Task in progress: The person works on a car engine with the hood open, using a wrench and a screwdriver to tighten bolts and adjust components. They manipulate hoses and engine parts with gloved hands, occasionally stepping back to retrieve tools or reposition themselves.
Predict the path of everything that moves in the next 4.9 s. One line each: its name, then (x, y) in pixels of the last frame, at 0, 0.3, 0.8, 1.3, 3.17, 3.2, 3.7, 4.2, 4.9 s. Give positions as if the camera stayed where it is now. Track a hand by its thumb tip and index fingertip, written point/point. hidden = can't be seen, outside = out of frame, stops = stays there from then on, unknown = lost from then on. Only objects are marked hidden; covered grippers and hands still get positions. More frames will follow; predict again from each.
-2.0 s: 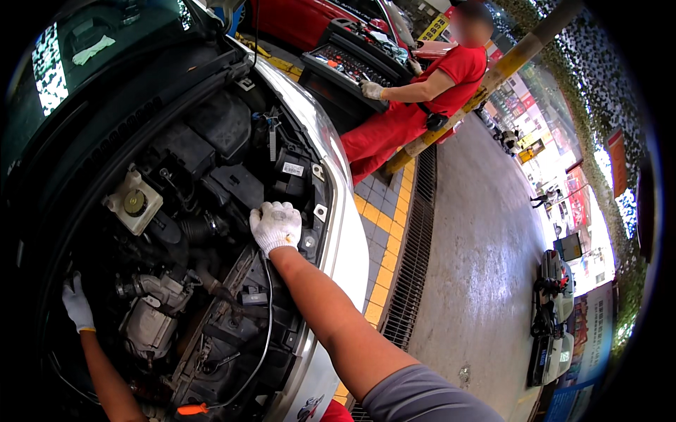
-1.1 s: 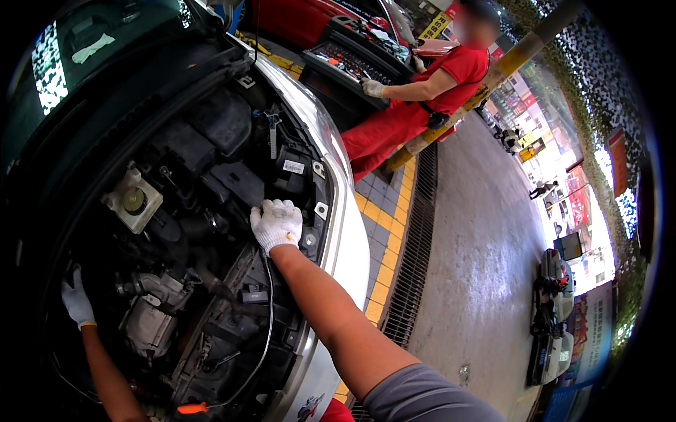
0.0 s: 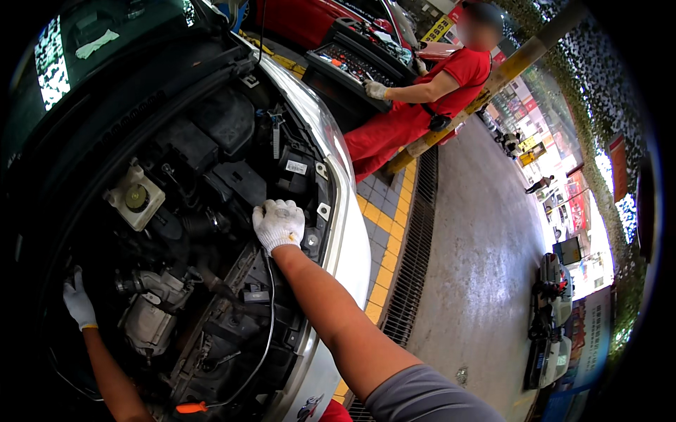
left hand: (75, 272)/(71, 271) (74, 271)/(71, 277) (75, 272)/(70, 277) (75, 270)/(68, 270) (81, 263)/(76, 269) (82, 262)/(76, 269) (80, 255)/(70, 266) (81, 257)/(74, 274) (83, 260)/(88, 258)
right hand: (260, 207)/(270, 211) (260, 207)/(270, 211) (260, 207)/(270, 211) (259, 207)/(269, 211) (265, 203)/(276, 203) (266, 202)/(277, 202) (265, 201)/(277, 198) (269, 200)/(281, 195) (251, 347)/(246, 341)

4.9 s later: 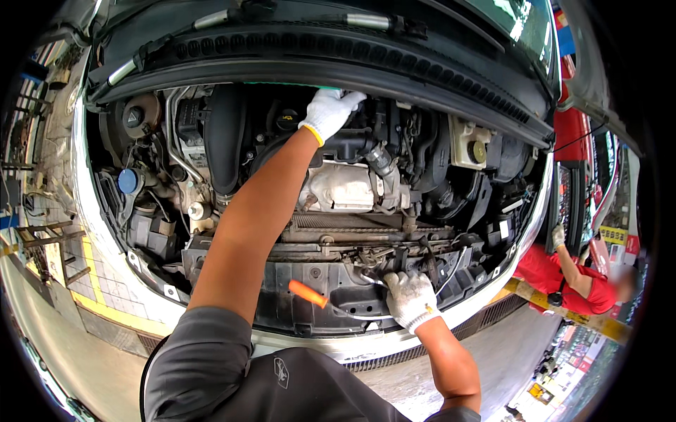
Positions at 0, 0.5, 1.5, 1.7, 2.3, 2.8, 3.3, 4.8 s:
metal ratchet wrench with black handle: (391, 286) (388, 273) (339, 115) (341, 117) (347, 124) (352, 130) (360, 128) (353, 131)
left hand: (360, 95)/(358, 97) (367, 104)/(368, 98) (333, 81)/(338, 81) (323, 84)/(331, 76) (315, 92)/(327, 79) (348, 105)/(354, 95) (337, 102)/(343, 90) (333, 86)/(338, 83)
right hand: (393, 290)/(392, 282) (380, 281)/(380, 267) (317, 145)/(318, 124) (338, 121)/(343, 115) (345, 124)/(350, 124) (343, 138)/(362, 137) (355, 140)/(369, 131) (332, 144)/(339, 149)

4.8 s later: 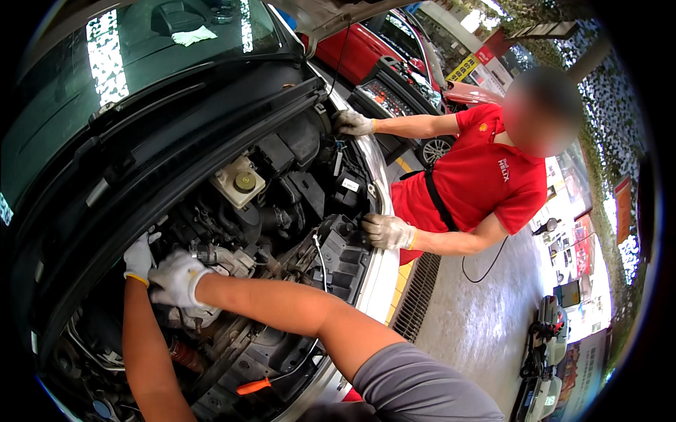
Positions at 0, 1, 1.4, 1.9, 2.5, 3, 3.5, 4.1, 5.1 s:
metal ratchet wrench with black handle: (162, 262) (166, 220) (164, 238) (174, 223) (168, 236) (175, 219) (168, 239) (166, 231) (160, 257)
left hand: (140, 228)/(143, 221) (136, 235)/(135, 230) (141, 232)/(140, 224) (152, 236)/(150, 231) (149, 232)/(152, 226) (161, 228)/(158, 221) (151, 231)/(150, 227) (153, 221)/(152, 220) (148, 237)/(149, 232)
right hand: (159, 283)/(170, 278) (158, 254)/(166, 242) (162, 269)/(168, 258) (166, 239)/(169, 226) (163, 261)/(173, 249) (167, 235)/(177, 224) (163, 258)/(175, 247) (158, 252)/(171, 245) (158, 281)/(172, 273)

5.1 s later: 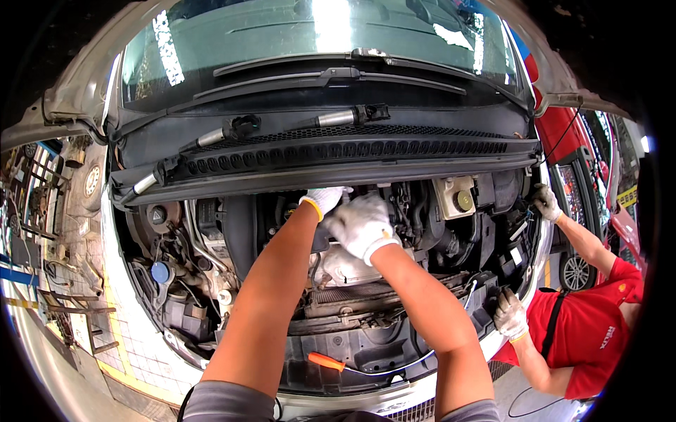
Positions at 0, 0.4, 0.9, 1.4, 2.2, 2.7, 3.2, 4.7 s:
metal ratchet wrench with black handle: (348, 208) (363, 205) (364, 193) (366, 180) (355, 194) (353, 189) hidden hidden
left hand: (342, 183)/(344, 179) (360, 182)/(360, 183) (334, 169)/(340, 172) (322, 167)/(327, 164) (332, 169)/(337, 169) (332, 174)/(334, 170) (338, 186)/(346, 180) (373, 173)/(373, 170)
right hand: (331, 225)/(346, 227) (348, 217)/(362, 218) (334, 223)/(337, 215) (347, 191)/(356, 176) (339, 212)/(345, 204) (338, 212)/(343, 203) (356, 204)/(358, 203) (360, 205)/(372, 205)

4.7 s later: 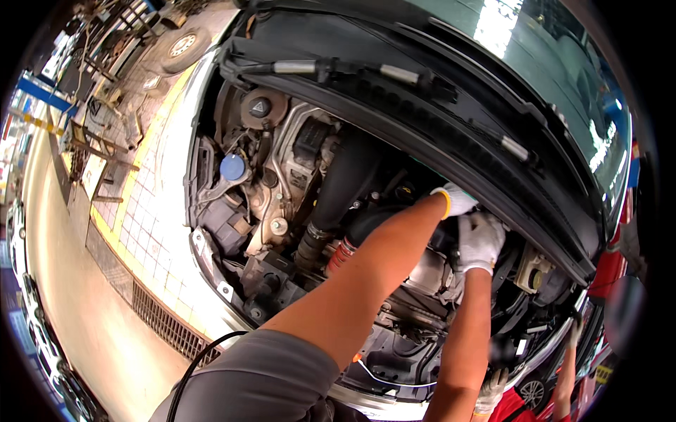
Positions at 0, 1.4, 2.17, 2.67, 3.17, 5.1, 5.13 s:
metal ratchet wrench with black handle: hidden (447, 208) (464, 212) (482, 220) (468, 213) (455, 331) (455, 335)
left hand: (478, 197)/(476, 193) (451, 173)/(454, 174) (459, 187)/(458, 190) (450, 196)/(457, 189) (451, 190)/(456, 187) (461, 203)/(461, 197) (463, 204)/(463, 198)
right hand: (457, 219)/(464, 225) (435, 212)/(435, 212) (452, 221)/(457, 225) (455, 219)/(460, 222) (454, 222)/(460, 226) (443, 319)/(450, 319) (441, 326)/(449, 327)

